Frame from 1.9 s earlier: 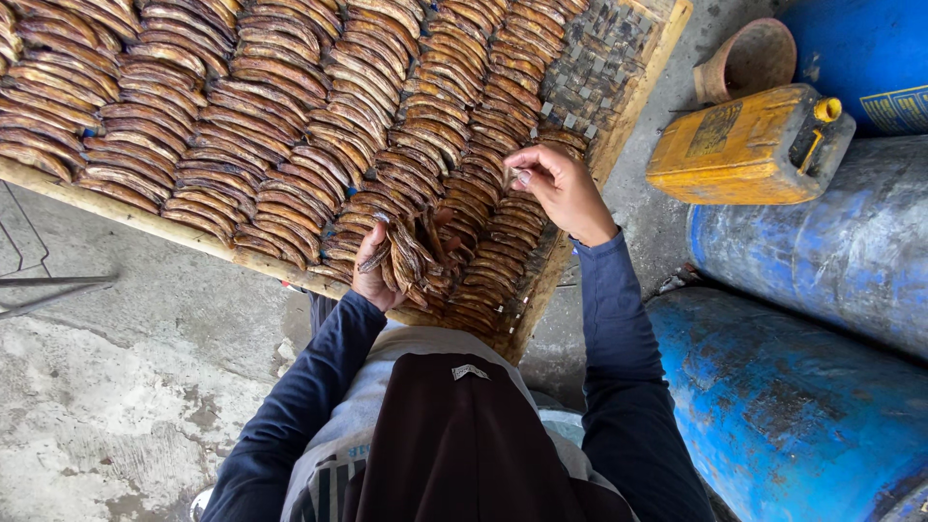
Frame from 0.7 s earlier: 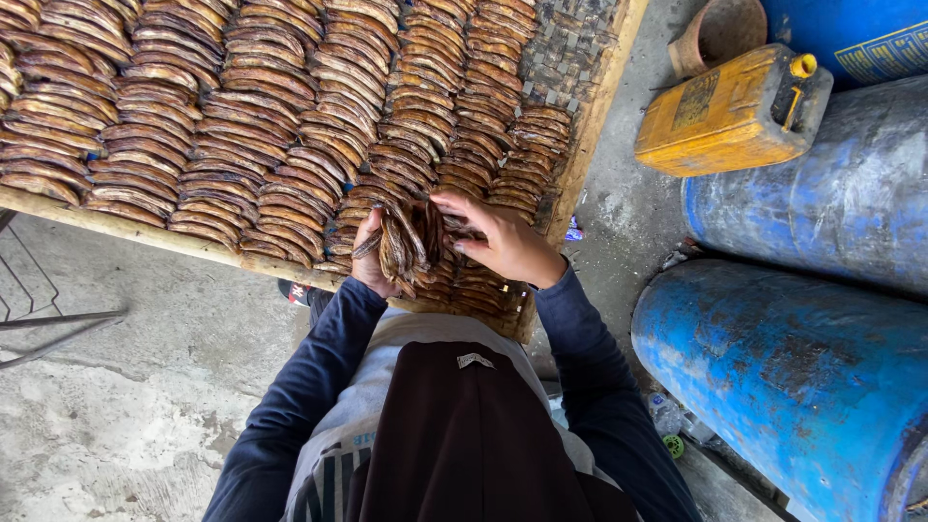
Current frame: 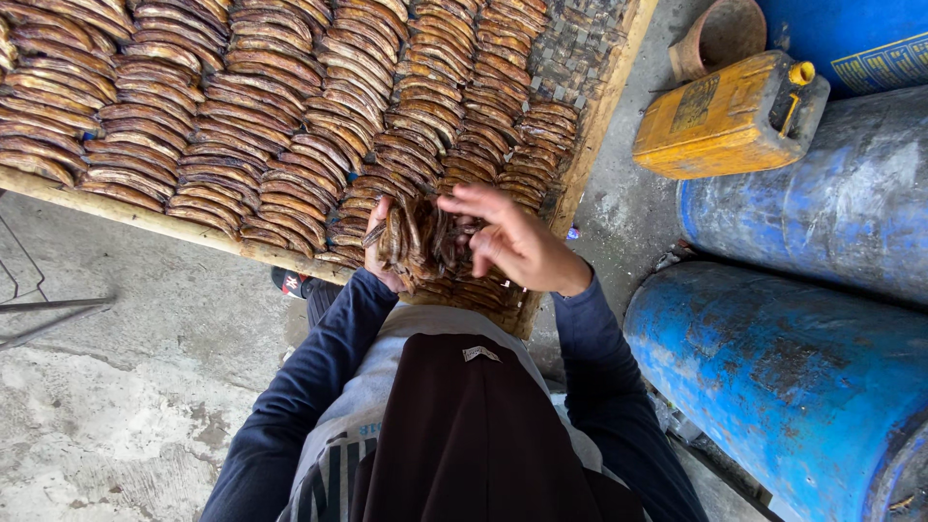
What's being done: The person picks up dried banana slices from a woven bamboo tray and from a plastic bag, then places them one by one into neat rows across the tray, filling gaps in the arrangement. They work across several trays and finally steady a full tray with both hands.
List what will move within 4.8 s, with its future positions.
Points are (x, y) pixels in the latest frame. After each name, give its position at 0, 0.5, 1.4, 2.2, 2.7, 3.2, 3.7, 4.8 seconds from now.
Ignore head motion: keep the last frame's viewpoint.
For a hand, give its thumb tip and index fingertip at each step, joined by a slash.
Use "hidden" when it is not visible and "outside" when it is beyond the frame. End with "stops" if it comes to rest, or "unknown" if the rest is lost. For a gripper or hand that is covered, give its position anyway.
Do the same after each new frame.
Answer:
bunch of dried banana slices: (418, 239) (411, 236) (399, 213) (427, 201) (403, 220) (376, 222) (382, 218) (404, 226)
dried banana slice: hidden (455, 230) (554, 95) (547, 96) (547, 96) (547, 96) (547, 96) hidden
dried banana slice: hidden hidden hidden hidden hidden (365, 177) (383, 167) (540, 73)
left hand: (382, 196)/(441, 200) (377, 192)/(435, 194) (367, 188)/(406, 181) (401, 177)/(431, 167) (392, 188)/(416, 190) (374, 190)/(386, 180) (378, 180)/(399, 188) (393, 186)/(415, 200)
right hand: (477, 236)/(465, 186) (467, 223)/(463, 209) (564, 94)/(569, 87) (457, 188)/(455, 169) (434, 192)/(420, 166) (392, 195)/(378, 167) (399, 181)/(392, 165) (539, 74)/(544, 69)

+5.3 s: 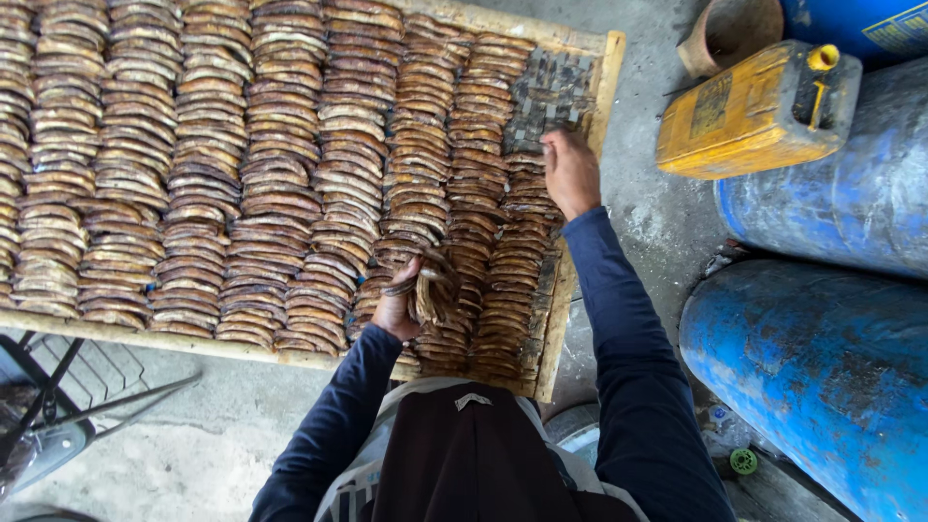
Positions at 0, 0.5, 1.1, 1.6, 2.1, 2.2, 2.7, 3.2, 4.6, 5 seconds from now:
bunch of dried banana slices: (434, 290) (444, 292) (426, 287) (432, 289) (438, 292) (441, 294) (429, 291) (428, 287) (414, 282) (414, 282)
dried banana slice: hidden (438, 263) (502, 145) (524, 148) (524, 148) (524, 148) hidden hidden hidden hidden
dried banana slice: hidden hidden hidden hidden (440, 259) (440, 255) (506, 139) (527, 135) hidden hidden
left hand: (412, 259)/(439, 264) (422, 254)/(453, 262) (402, 258)/(431, 255) (411, 259)/(440, 259) (434, 274)/(444, 264) (439, 281)/(443, 263) (416, 272)/(433, 264) (405, 261)/(436, 256) (403, 270)/(419, 263) (402, 270)/(416, 262)
right hand: (545, 145)/(546, 143) (444, 268)/(447, 249) (517, 138)/(519, 132) (548, 149)/(544, 139) (440, 269)/(431, 250) (446, 255)/(433, 242) (515, 126)/(517, 121) (552, 133)/(548, 132) (541, 117)/(540, 96) (532, 124)/(531, 119)

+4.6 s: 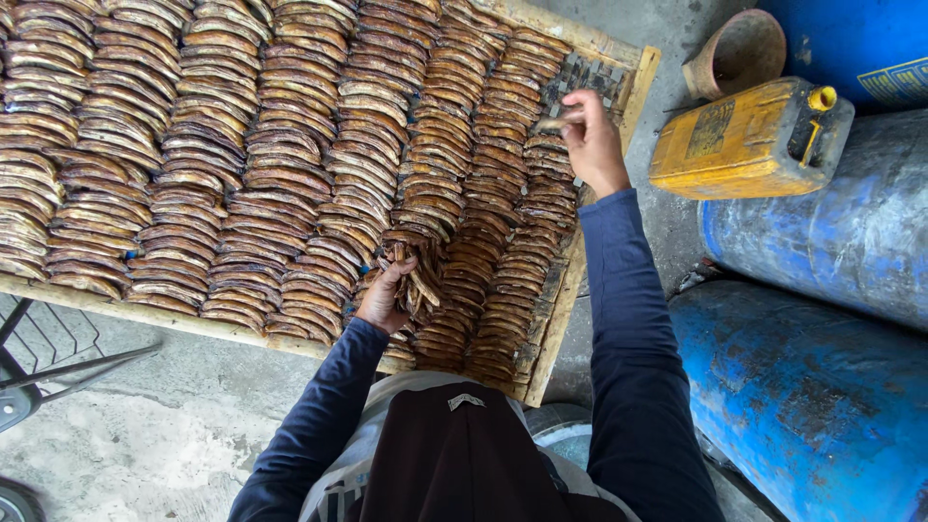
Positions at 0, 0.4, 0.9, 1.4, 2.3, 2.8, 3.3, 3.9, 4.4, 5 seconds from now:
bunch of dried banana slices: (416, 276) (416, 277) (426, 271) (427, 274) (431, 234) hidden hidden (417, 248) stops
dried banana slice: hidden hidden (437, 267) (457, 247) (545, 157) (478, 221) (523, 199) (541, 178) (546, 163) (571, 121)
left hand: (408, 263)/(422, 257) (408, 264)/(419, 256) (420, 253)/(437, 242) (430, 265)/(431, 251) (451, 270)/(422, 211) (469, 218)/(475, 208) (528, 215)/(519, 170) (531, 202)/(537, 164) (547, 164)/(548, 155) (564, 114)/(562, 101)
right hand: (565, 125)/(568, 105) (553, 130)/(554, 126) (431, 285)/(435, 253) (464, 258)/(451, 238) (557, 168)/(561, 159) (474, 254)/(479, 237) (529, 207)/(525, 175) (550, 178)/(543, 167) (560, 159)/(583, 128) (581, 134)/(587, 120)

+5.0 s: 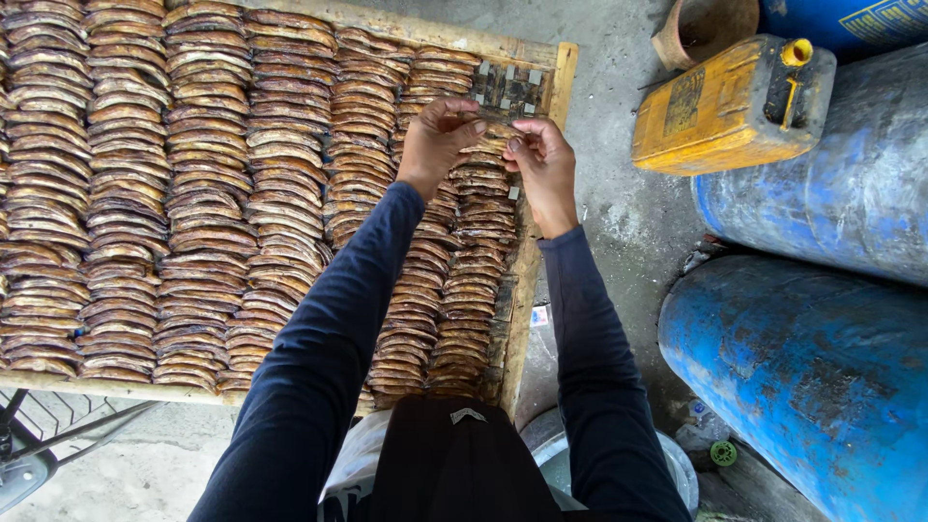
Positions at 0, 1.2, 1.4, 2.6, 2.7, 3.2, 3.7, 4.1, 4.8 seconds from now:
dried banana slice: hidden hidden hidden (421, 231) (432, 223) (490, 117) (498, 96) (493, 95) hidden
dried banana slice: hidden hidden hidden (385, 230) (393, 220) hidden hidden hidden (495, 76)
left hand: (482, 123)/(479, 110) (367, 163)/(365, 148) (334, 247)/(333, 233) (401, 248)/(406, 234) (417, 236)/(419, 225) (483, 115)/(476, 95) (485, 99)/(485, 81) (486, 85)/(483, 73) (492, 63)/(496, 48)
right hand: (510, 140)/(514, 124) (453, 212)/(450, 198) (369, 277)/(368, 244) (435, 237)/(435, 222) (443, 231)/(446, 216) (503, 123)/(509, 115) (509, 109)/(515, 97) (518, 108)/(519, 95) (511, 82)/(513, 73)

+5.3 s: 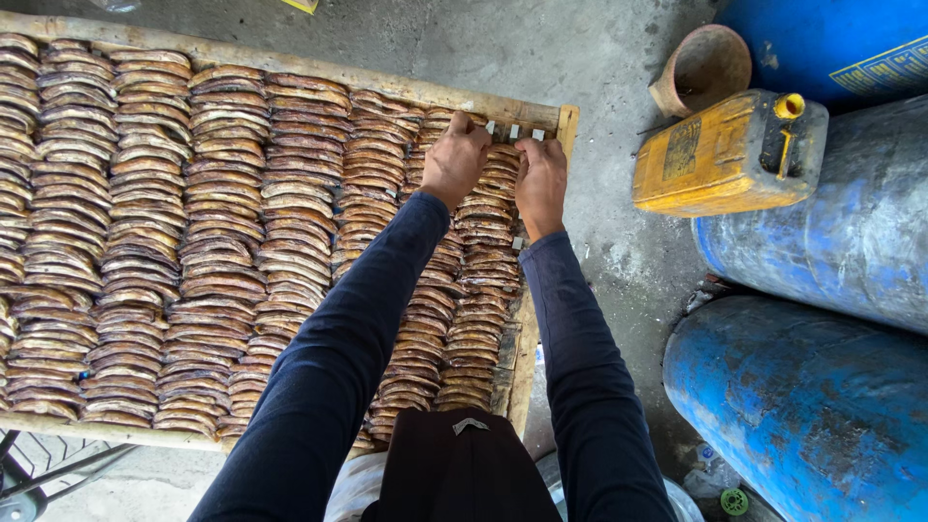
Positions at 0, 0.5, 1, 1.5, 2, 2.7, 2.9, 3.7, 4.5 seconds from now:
dried banana slice: hidden hidden (351, 325) (357, 312) (449, 220) (505, 124) stops
left hand: (492, 142)/(493, 135) (335, 219)/(333, 207) (341, 346)/(340, 332) (355, 329)/(360, 300) (446, 227)/(444, 212) (493, 121)/(496, 99) (496, 123)/(494, 96) (404, 125)/(401, 113) (315, 344)/(316, 329)
right hand: (523, 147)/(519, 140) (464, 250)/(465, 237) (378, 327)/(354, 311) (362, 320)/(357, 305) (463, 229)/(461, 214) (511, 128)/(518, 111) (512, 126)/(518, 118) (519, 171)/(521, 161) (376, 343)/(365, 324)

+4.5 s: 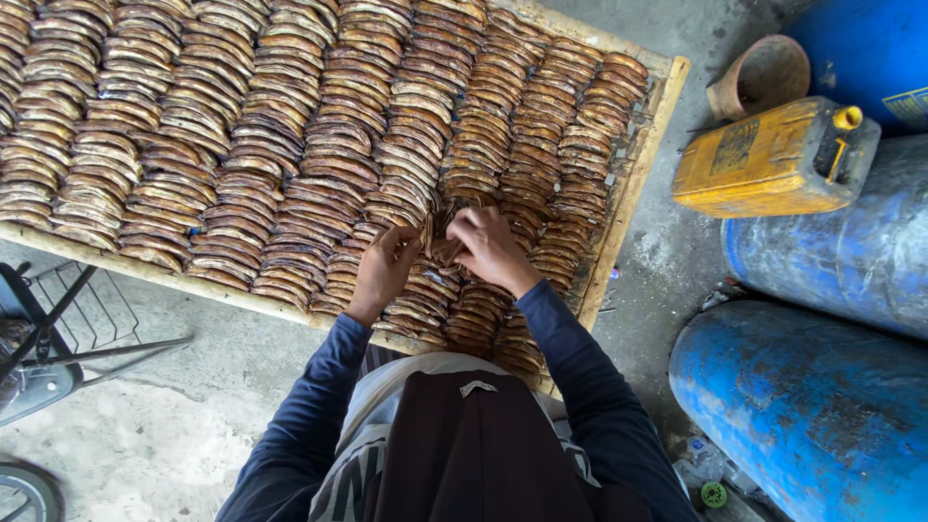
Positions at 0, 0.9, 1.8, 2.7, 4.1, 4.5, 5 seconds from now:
bunch of dried banana slices: (447, 232) (452, 232) (448, 237) (446, 237) (447, 237) (469, 235) (489, 252)
dried banana slice: hidden (473, 215) (641, 103) (635, 112) stops
left hand: (415, 244)/(415, 232) (439, 214)/(444, 198) (430, 243)/(429, 238) (429, 243)/(427, 231) (442, 247)/(444, 234) (486, 247)/(484, 222) (510, 280)/(501, 252)
right hand: (460, 259)/(456, 238) (470, 221)/(474, 207) (633, 97)/(658, 81) (659, 110)/(667, 107) (661, 93)/(673, 87) (521, 223)/(527, 205) (519, 257)/(522, 238)

